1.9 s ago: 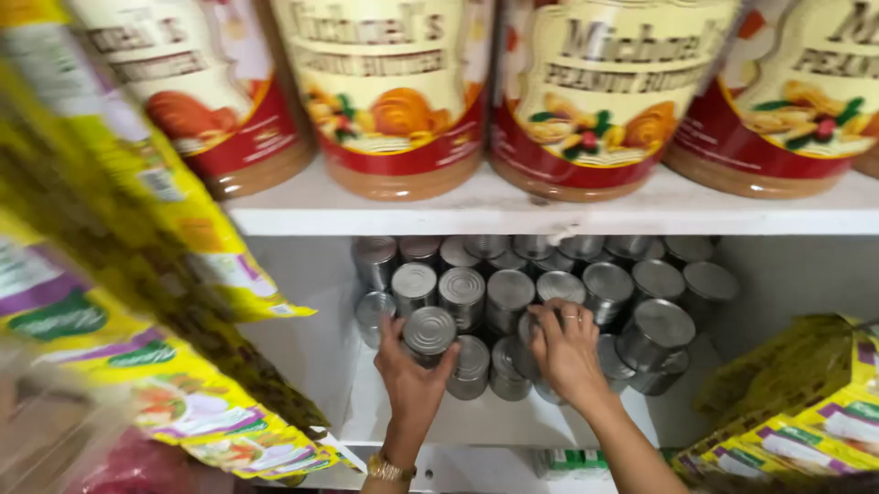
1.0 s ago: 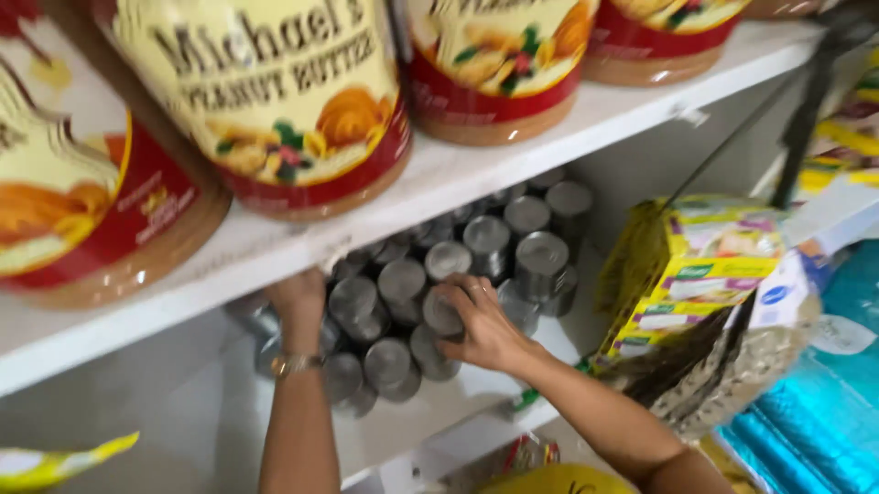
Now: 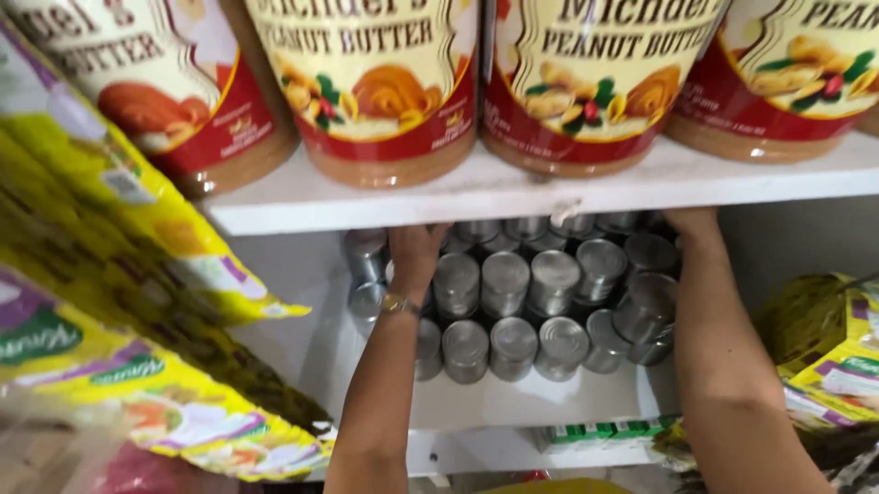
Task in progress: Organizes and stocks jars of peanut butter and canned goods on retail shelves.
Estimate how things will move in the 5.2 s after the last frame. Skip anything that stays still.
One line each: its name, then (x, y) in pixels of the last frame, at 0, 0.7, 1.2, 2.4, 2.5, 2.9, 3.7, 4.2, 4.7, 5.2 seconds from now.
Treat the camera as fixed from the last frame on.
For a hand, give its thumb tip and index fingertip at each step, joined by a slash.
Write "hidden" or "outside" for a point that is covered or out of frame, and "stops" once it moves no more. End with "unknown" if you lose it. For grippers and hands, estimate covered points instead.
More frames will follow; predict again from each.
silver tin can: (367, 307) (367, 307) (367, 307) (367, 307) (367, 307) (367, 307) (367, 307) (367, 307) (348, 306) (343, 303)
left hand: (452, 219)/(421, 199) (410, 350)/(374, 327) (418, 375)/(373, 357) (423, 372)/(383, 352) (423, 370)/(384, 349) (399, 376)/(369, 350) (394, 383)/(360, 360) (397, 379)/(368, 354) (391, 383)/(360, 360) (388, 384)/(356, 364)
right hand: (656, 169)/(679, 143) (598, 326)/(603, 293) (607, 305)/(669, 262) (598, 178)/(604, 159) (530, 225)/(540, 194) (419, 376)/(408, 326) (493, 227)/(495, 198) (490, 224)/(490, 190) (348, 319)/(342, 308) (369, 354)/(337, 310)

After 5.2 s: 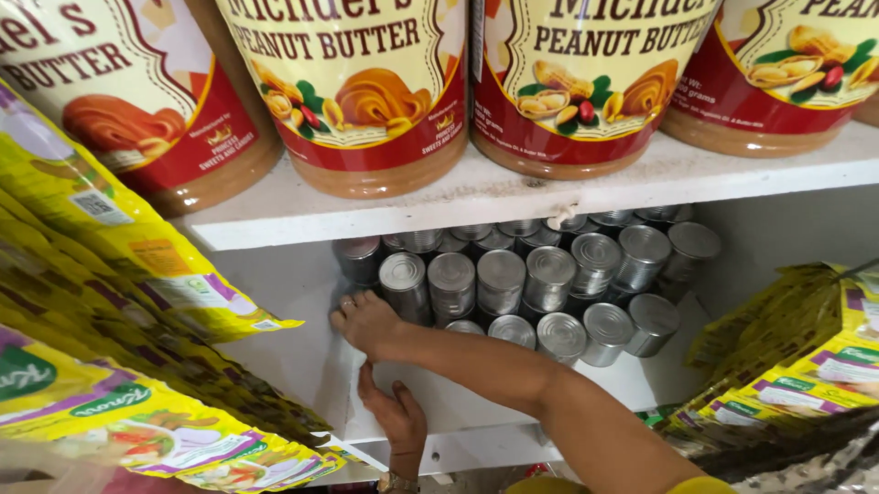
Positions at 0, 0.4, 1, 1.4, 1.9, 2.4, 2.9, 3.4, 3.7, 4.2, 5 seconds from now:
silver tin can: (606, 333) (606, 333) (606, 333) (606, 333) (606, 333) (606, 333) (609, 328) (605, 331) (702, 238) hidden hidden
left hand: (398, 384)/(366, 364) (405, 381)/(373, 364) (411, 384)/(380, 365) (410, 386)/(379, 365) (408, 382)/(377, 362) (407, 382)/(377, 362) (412, 383)/(383, 362) (411, 388)/(381, 366) (415, 386)/(385, 363) stops
right hand: (379, 355)/(346, 312) (405, 273)/(399, 219) (513, 204)/(517, 191) (551, 189)/(550, 183) (537, 191)/(543, 173) (593, 179)/(603, 162) (607, 352)/(612, 301) (598, 362)/(606, 309) (664, 249)/(735, 216) (644, 137)/(664, 115) (548, 157)/(561, 133)

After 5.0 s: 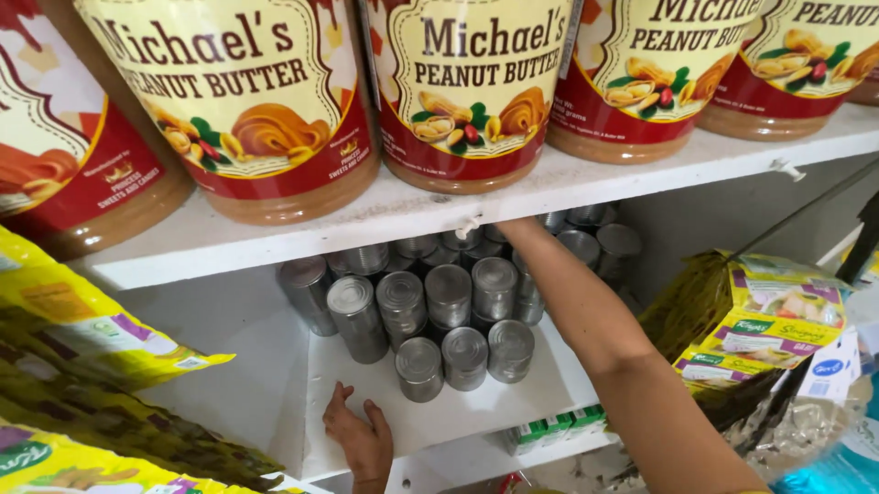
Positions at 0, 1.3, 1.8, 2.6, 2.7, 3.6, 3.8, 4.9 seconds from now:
silver tin can: (419, 368) (419, 368) (419, 368) (419, 368) (419, 368) (419, 368) (419, 368) (439, 266)
silver tin can: (464, 357) (464, 357) (464, 357) (459, 351) (461, 353) (487, 246) (500, 249) (500, 249)
silver tin can: (510, 350) (524, 248) hidden hidden hidden hidden hidden hidden
right hand: (481, 164)/(491, 140) (510, 263)/(550, 212) (494, 203)/(495, 176) (452, 382)/(473, 323) (453, 382)/(476, 325) (473, 259)/(514, 201) (461, 284)/(505, 230) (419, 271)/(437, 231)

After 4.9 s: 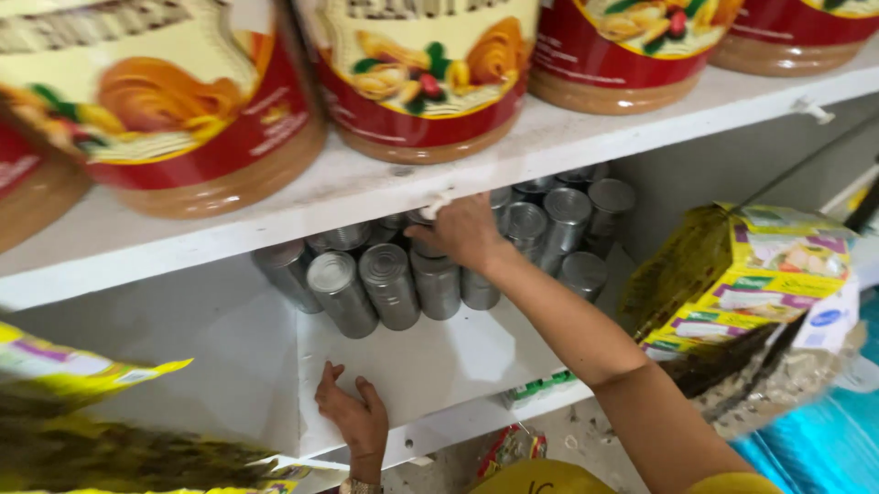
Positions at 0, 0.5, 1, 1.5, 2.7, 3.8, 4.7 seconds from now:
silver tin can: (582, 277) (584, 270) (575, 188) (534, 198) (549, 198) stops
silver tin can: (283, 266) (283, 266) (283, 266) (283, 266) (287, 249) (387, 243) (388, 241)
left hand: (362, 380)/(327, 364) (364, 379)/(332, 360) (361, 377)/(327, 358) (360, 379)/(328, 360) (292, 259)/(263, 226) (405, 247)/(356, 207) (310, 302)/(298, 278)
right hand: (407, 239)/(424, 196) (558, 282)/(614, 250) (549, 192)/(617, 148) (513, 201)/(568, 145) (487, 344)/(497, 314) (491, 353)/(490, 324) (489, 351)/(485, 323)

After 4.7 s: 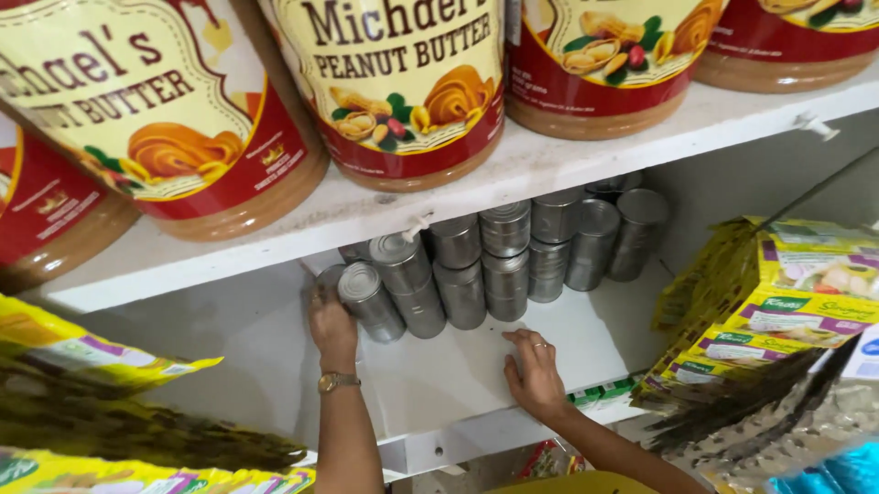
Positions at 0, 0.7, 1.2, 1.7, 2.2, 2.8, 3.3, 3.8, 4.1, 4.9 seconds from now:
silver tin can: (331, 285) (336, 323) (328, 326) (358, 352) (538, 334) (605, 206) (610, 198) stops
silver tin can: (640, 218) (640, 218) (640, 218) (640, 218) (640, 218) (640, 218) (640, 218) (640, 218) (656, 208) (669, 157)
left hand: (345, 307)/(334, 285) (333, 342)/(332, 335) (356, 339)/(334, 329) (386, 359)/(348, 346) (505, 396)/(446, 336) (459, 372)/(428, 346) stops
right hand: (511, 361)/(507, 333) (511, 358)/(508, 329) (509, 361)/(505, 332) (513, 362)/(510, 332) (521, 367)/(556, 301) (625, 175)/(653, 165) (625, 177)/(651, 160) (679, 194)/(719, 183) (640, 214)/(679, 177) (630, 136)/(731, 108)

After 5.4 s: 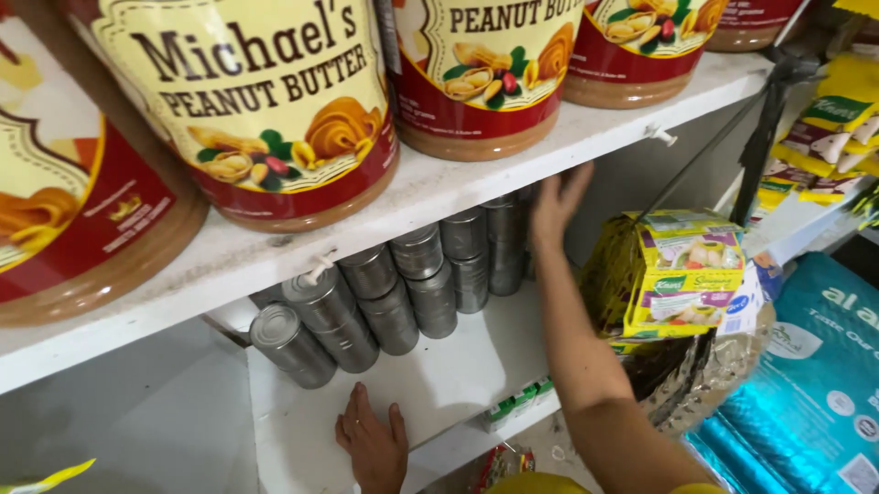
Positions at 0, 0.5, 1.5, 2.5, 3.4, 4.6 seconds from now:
silver tin can with pale lid: (280, 335) (280, 335) (280, 335) (269, 366) (294, 360) (299, 336)
left hand: (396, 408)/(360, 386) (397, 405)/(361, 384) (392, 407)/(358, 389) (316, 371)/(231, 380) (325, 362)/(253, 353) (400, 409)/(348, 393)
right hand: (551, 167)/(578, 146) (532, 254)/(561, 215) (335, 299)/(329, 219) (411, 397)/(395, 365) (382, 245)/(401, 195) (449, 208)/(446, 177)

